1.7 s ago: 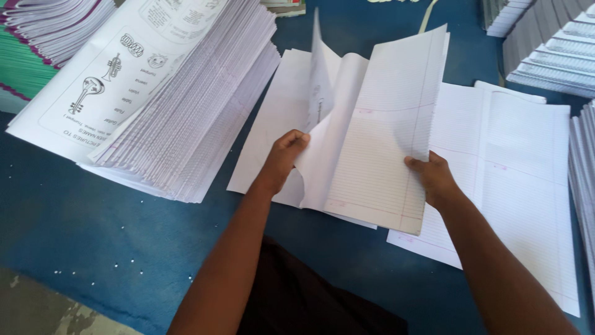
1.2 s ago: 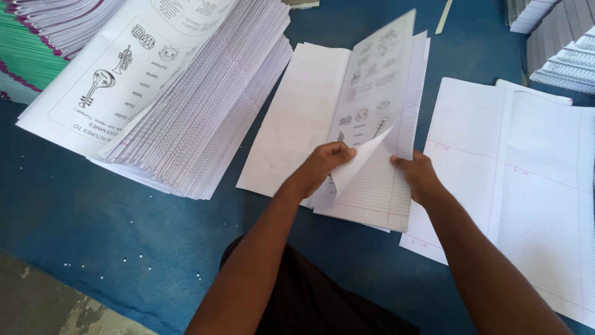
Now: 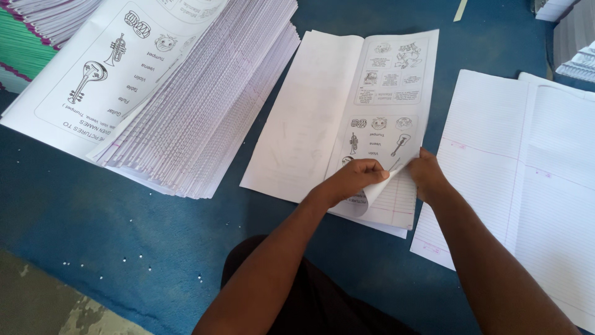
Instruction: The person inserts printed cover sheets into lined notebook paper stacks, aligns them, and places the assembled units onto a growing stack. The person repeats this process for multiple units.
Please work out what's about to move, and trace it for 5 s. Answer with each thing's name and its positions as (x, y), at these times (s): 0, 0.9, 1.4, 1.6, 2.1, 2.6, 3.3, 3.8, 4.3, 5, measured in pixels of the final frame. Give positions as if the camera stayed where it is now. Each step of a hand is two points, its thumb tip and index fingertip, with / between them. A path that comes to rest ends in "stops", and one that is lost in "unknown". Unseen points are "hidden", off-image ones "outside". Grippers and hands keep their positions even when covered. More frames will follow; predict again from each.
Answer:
printed cover sheet with instrument drawings: (388, 118) (385, 127) (393, 125) (394, 128) (401, 135) (415, 117) (455, 89) (474, 75) (475, 74) (461, 73)
left hand: (388, 175)/(382, 184) (336, 159)/(334, 153) (353, 158)/(355, 159) (354, 157)/(359, 160) (363, 175)/(363, 177) (365, 147)/(367, 146) (405, 78)/(412, 70) (405, 90)/(409, 84) (400, 116)/(401, 120) (398, 111)/(400, 117)
right hand: (404, 154)/(399, 149) (406, 158)/(404, 151) (414, 157)/(416, 156) (415, 152)/(417, 161) (426, 163)/(426, 157) (443, 159)/(440, 149) (476, 131)/(477, 113) (490, 114)/(494, 86) (482, 110)/(491, 88) (462, 152)/(463, 146)

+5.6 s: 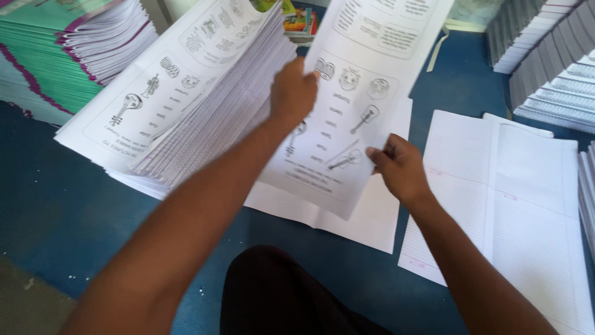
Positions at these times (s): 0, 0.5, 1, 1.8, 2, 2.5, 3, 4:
printed cover sheet with instrument drawings: (353, 84) (257, 65) (202, 71) (191, 79) (196, 80) (200, 72) (182, 74) (182, 74)
left hand: (317, 73)/(311, 69) (214, 45)/(205, 37) (150, 46)/(149, 38) (145, 59)/(143, 46) (154, 64)/(145, 49) (169, 64)/(159, 32) (277, 74)/(275, 56) (376, 199)/(373, 189)
right hand: (369, 149)/(368, 150) (269, 125)/(265, 121) (198, 109)/(201, 112) (172, 112)/(184, 103) (172, 115)/(188, 99) (211, 122)/(224, 97) (309, 144)/(325, 125) (437, 220)/(445, 204)

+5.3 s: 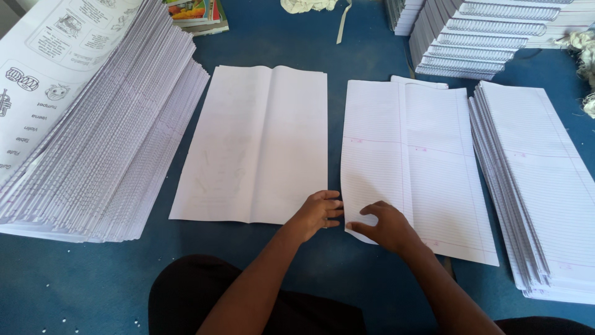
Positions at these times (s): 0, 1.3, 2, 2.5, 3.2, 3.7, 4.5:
folded bundle of lined paper: (544, 172) (544, 172) (544, 172) (544, 172) (552, 175) (543, 176) (528, 132)
left hand: (339, 201)/(338, 195) (345, 205)/(343, 200) (350, 201)/(345, 203) (348, 206)/(329, 191) (347, 207)/(327, 192) (348, 208)/(329, 192) (345, 216)/(334, 196)
right hand: (349, 227)/(364, 215) (371, 209)/(377, 212) (394, 191)/(398, 193) (508, 193)/(540, 175) (502, 215)/(524, 223) (498, 207)/(531, 187) (555, 166)/(566, 145)

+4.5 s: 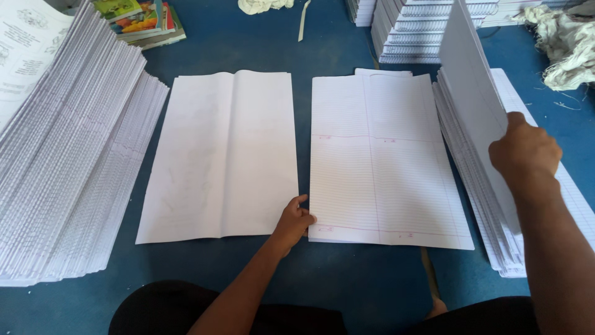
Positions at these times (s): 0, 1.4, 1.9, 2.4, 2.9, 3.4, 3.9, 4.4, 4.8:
large lined paper sheet: (376, 156) (354, 158) (354, 158) (358, 157) (359, 157) (391, 149) (419, 152) stops
folded bundle of lined paper: (479, 116) (415, 152) (416, 155) (419, 159) (421, 160) (437, 159) (466, 195) (427, 156) (421, 152)
left hand: (314, 218)/(304, 198) (312, 219)/(306, 201) (314, 218)/(310, 201) (326, 211)/(329, 200) (339, 206)/(342, 194) (408, 202)/(410, 189) (450, 211)/(452, 201) (432, 206)/(434, 196) (380, 204)/(377, 200)
right hand: (507, 146)/(515, 125) (441, 160)/(458, 146) (445, 166)/(462, 153) (448, 168)/(463, 157) (450, 169)/(465, 160) (450, 169)/(458, 163) (466, 131)/(468, 144) (446, 165)/(447, 160) (446, 162)/(454, 159)

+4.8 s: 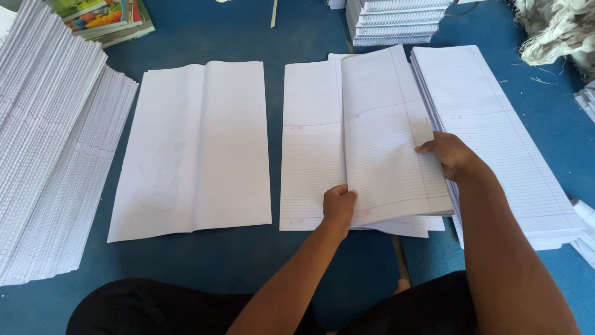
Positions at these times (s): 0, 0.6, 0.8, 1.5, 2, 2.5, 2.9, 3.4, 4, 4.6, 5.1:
large lined paper sheet: (389, 138) (380, 137) (379, 136) (380, 133) (377, 139) (368, 133) (344, 136) (342, 143) (344, 146) stops
folded bundle of lined paper: (389, 138) (380, 137) (379, 136) (380, 133) (377, 139) (368, 133) (344, 136) (342, 143) (344, 146) stops
left hand: (354, 193)/(352, 188) (351, 186)/(353, 186) (350, 186)/(352, 186) (348, 181)/(350, 184) (347, 189)/(345, 190) (316, 183)/(320, 186) (246, 179)/(249, 180) (176, 187)/(179, 189) (123, 207)/(101, 211) (114, 213)/(103, 209) (105, 206)/(105, 209)
right hand: (417, 147)/(427, 143) (404, 157)/(417, 153) (399, 151)/(411, 151) (408, 139)/(415, 155) (396, 159)/(404, 157) (389, 149)/(396, 144) (365, 154)/(372, 150) (362, 166)/(374, 164) (362, 171)/(375, 166) stops

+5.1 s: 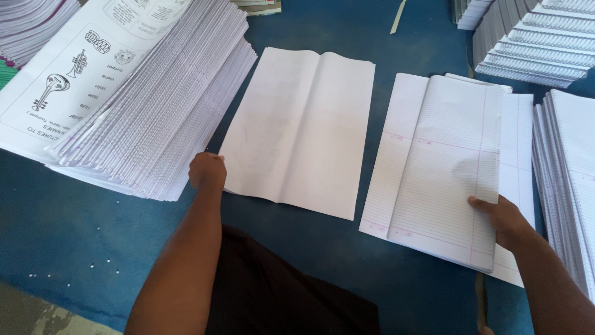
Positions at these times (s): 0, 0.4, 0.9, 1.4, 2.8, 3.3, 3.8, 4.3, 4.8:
large lined paper sheet: (451, 169) (453, 171) (451, 171) (449, 160) (329, 129) (338, 177) (335, 194) hidden hidden
folded bundle of lined paper: (451, 169) (453, 171) (451, 171) (449, 160) (329, 129) (338, 177) (335, 194) hidden hidden
printed cover sheet with instrument drawings: (299, 127) (300, 127) (299, 128) (300, 129) (301, 94) (321, 103) (325, 121) (330, 127) (332, 129)
left hand: (221, 159)/(219, 161) (226, 155)/(222, 157) (227, 150)/(226, 153) (245, 135)/(246, 140) (281, 132)/(284, 137) (315, 153)/(317, 156) (331, 171)/(330, 173) (337, 171)/(331, 177) (281, 157)/(281, 160)
right hand: (469, 198)/(479, 199) (470, 199)/(479, 197) (469, 199)/(479, 199) (471, 187)/(480, 184) (338, 146)/(344, 142) (337, 150)/(341, 148) (352, 129)/(343, 141) (337, 154)/(339, 155) (343, 154)/(342, 156)

